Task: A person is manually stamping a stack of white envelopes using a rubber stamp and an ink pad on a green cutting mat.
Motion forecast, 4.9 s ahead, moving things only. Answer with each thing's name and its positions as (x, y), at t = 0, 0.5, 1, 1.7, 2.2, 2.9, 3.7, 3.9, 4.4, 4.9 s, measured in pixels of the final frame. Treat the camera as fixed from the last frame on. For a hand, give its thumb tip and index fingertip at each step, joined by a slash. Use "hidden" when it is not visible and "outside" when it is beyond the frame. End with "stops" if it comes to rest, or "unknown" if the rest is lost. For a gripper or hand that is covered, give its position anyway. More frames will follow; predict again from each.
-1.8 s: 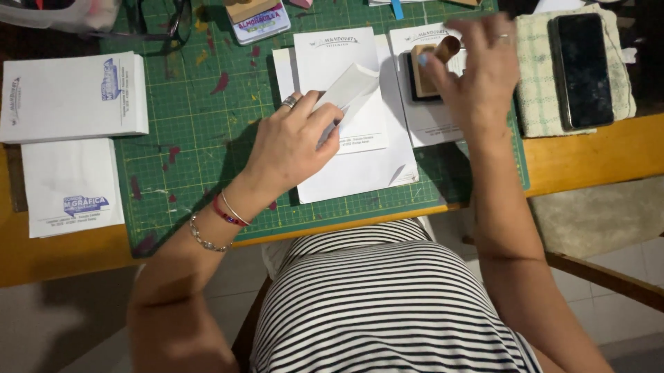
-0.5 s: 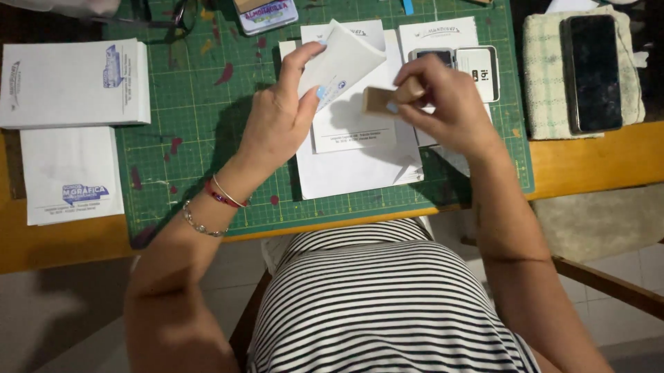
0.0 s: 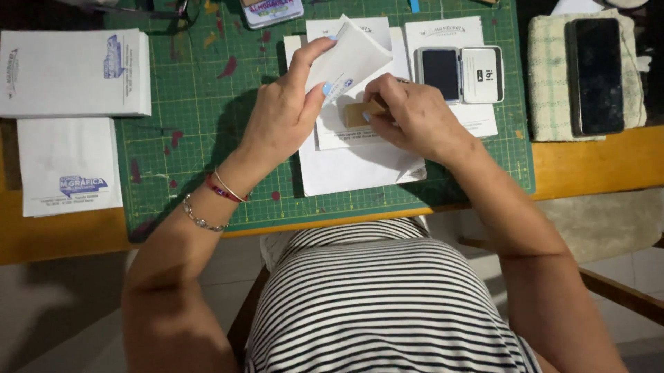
wooden rubber stamp: (364, 112) (363, 110) (458, 57) (444, 61) (444, 65) (444, 67) (371, 108) (368, 109) (368, 108) (459, 57)
left hand: (322, 86)/(328, 45) (322, 94)/(346, 84) (330, 108)/(360, 96) (358, 151)/(361, 96) (354, 141)/(363, 98) (324, 94)/(364, 71) (322, 92)/(348, 51) (322, 92)/(348, 52) (328, 95)/(352, 58) (329, 107)/(362, 91)
right hand: (374, 113)/(376, 97) (372, 112)/(376, 93) (467, 39)/(480, 39) (448, 46)/(464, 43) (450, 49)/(465, 43) (450, 51)/(463, 45) (374, 114)/(372, 105) (375, 117)/(369, 103) (373, 116)/(371, 105) (465, 46)/(483, 40)

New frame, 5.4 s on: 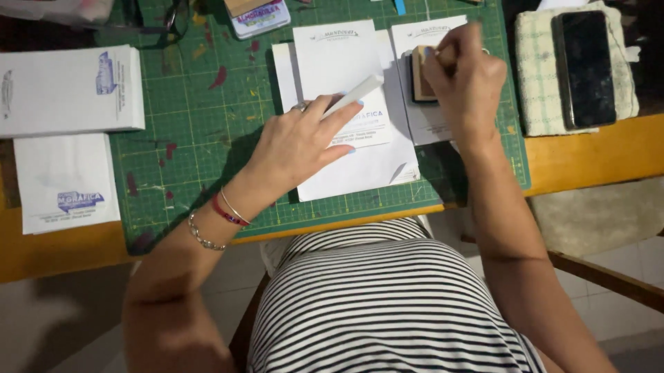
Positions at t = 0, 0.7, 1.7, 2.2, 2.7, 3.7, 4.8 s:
wooden rubber stamp: (430, 68) (433, 67) (377, 102) (357, 114) (357, 116) (432, 67) (437, 64)
left hand: (350, 150)/(355, 103) (347, 147)/(355, 104) (311, 100)/(341, 67) (313, 103)/(341, 68) (316, 105)/(344, 71) (328, 114)/(353, 90) (332, 123)/(357, 94)
right hand: (430, 50)/(450, 48) (439, 47)/(454, 47) (379, 107)/(377, 96) (363, 118)/(358, 107) (358, 119)/(358, 108) (435, 53)/(450, 47) (439, 47)/(456, 45)

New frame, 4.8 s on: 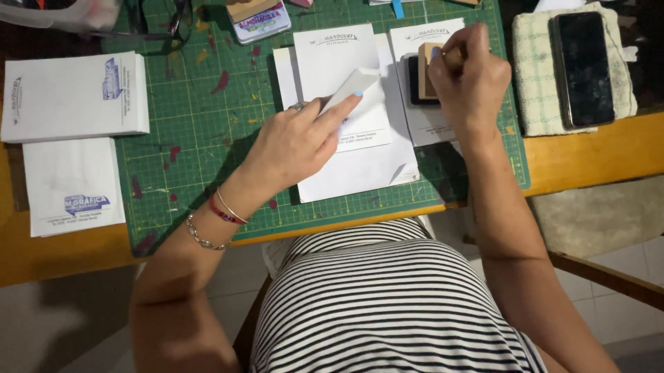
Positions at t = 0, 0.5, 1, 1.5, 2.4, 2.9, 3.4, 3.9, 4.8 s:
wooden rubber stamp: (435, 66) (403, 91) (358, 116) (355, 117) (433, 70) (433, 72) (422, 80) stops
ink pad with open white lid: (421, 79) (421, 79) (421, 79) (421, 79) (421, 79) (421, 79) (419, 89) stops
left hand: (333, 125)/(356, 96) (317, 101)/(342, 70) (310, 102)/(333, 62) (312, 102)/(338, 63) (322, 111)/(353, 84) (356, 128)/(368, 128) (373, 130)/(367, 135) stops
right hand: (437, 49)/(453, 47) (401, 90)/(415, 75) (367, 120)/(367, 105) (364, 123)/(364, 105) (433, 56)/(450, 49) (433, 56)/(447, 51) (419, 70)/(433, 66) (423, 70)/(438, 63) (426, 69)/(439, 63)

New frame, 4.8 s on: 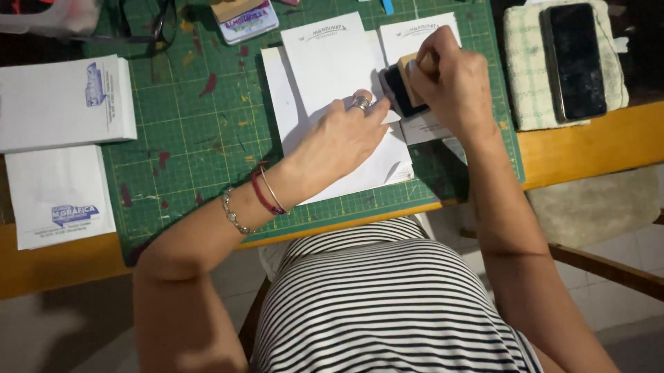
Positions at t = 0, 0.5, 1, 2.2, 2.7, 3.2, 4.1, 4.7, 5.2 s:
wooden rubber stamp: (416, 75) (434, 64) (431, 67) (440, 53) (436, 52) (409, 90) (346, 115) (348, 114) (444, 55)
ink pad with open white lid: (404, 91) (418, 81) stops
left hand: (365, 129)/(360, 131) (343, 110)/(368, 95) (333, 160)/(350, 106) (321, 121)/(334, 113) (333, 123)/(317, 122) (314, 105)/(316, 89) (307, 96)/(333, 67) (305, 99)/(342, 75) (311, 113)/(350, 99)
right hand: (416, 66)/(429, 59) (438, 52)/(452, 40) (434, 53)/(448, 45) (436, 44)/(459, 34) (435, 48)/(456, 38) (416, 90)/(423, 75) (358, 112)/(358, 99) (362, 115)/(360, 100) (452, 37)/(463, 37)

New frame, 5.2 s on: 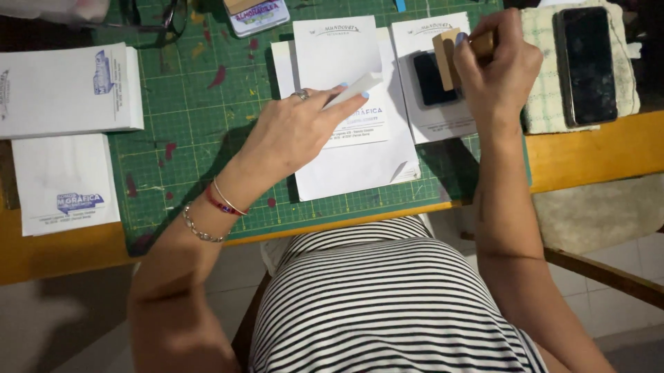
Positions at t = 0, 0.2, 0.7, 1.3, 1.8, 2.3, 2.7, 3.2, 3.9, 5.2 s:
wooden rubber stamp: (456, 55) (447, 66) (443, 69) (431, 72) (432, 72) (430, 74) (429, 74) (430, 74) (439, 69) (385, 102)
left hand: (321, 109)/(361, 96) (315, 111)/(362, 101) (320, 112)/(353, 97) (346, 150)/(358, 106) (346, 134)/(357, 100) (345, 137)/(356, 105) (337, 122)/(341, 121) (342, 120)/(326, 120) (321, 98)/(355, 76) (320, 93)/(339, 63)
right hand: (465, 37)/(477, 37) (454, 45)/(469, 45) (453, 43)/(464, 47) (438, 47)/(453, 52) (435, 48)/(452, 51) (436, 51)/(450, 53) (435, 51)/(450, 52) (432, 51)/(451, 49) (437, 43)/(458, 49) (380, 107)/(394, 84)

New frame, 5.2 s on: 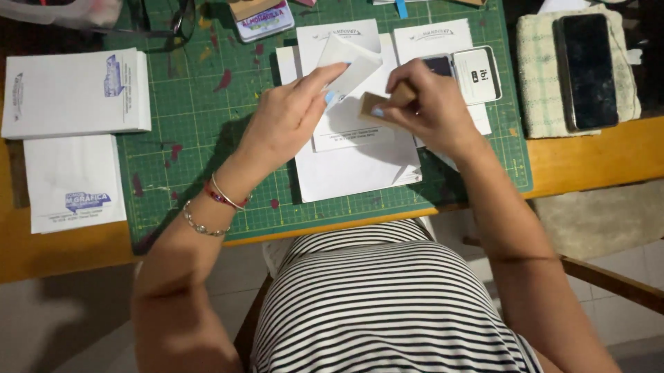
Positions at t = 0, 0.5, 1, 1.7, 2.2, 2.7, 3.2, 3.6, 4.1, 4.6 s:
wooden rubber stamp: (386, 106) (361, 111) (359, 113) (452, 66) (444, 71) (434, 76) (439, 72) (440, 72) (437, 72) (443, 69)
left hand: (322, 96)/(341, 67) (319, 93)/(338, 63) (321, 93)/(338, 63) (326, 100)/(343, 67) (329, 104)/(346, 75) (316, 95)/(359, 68) (320, 98)/(351, 68) (322, 97)/(355, 70) (322, 106)/(355, 92) (344, 150)/(361, 105)
right hand: (381, 110)/(394, 88) (363, 117)/(365, 94) (359, 117)/(366, 104) (450, 48)/(468, 42) (440, 48)/(461, 47) (432, 57)/(451, 54) (442, 49)/(459, 51) (442, 47)/(460, 49) (437, 51)/(455, 49) (447, 44)/(463, 42)

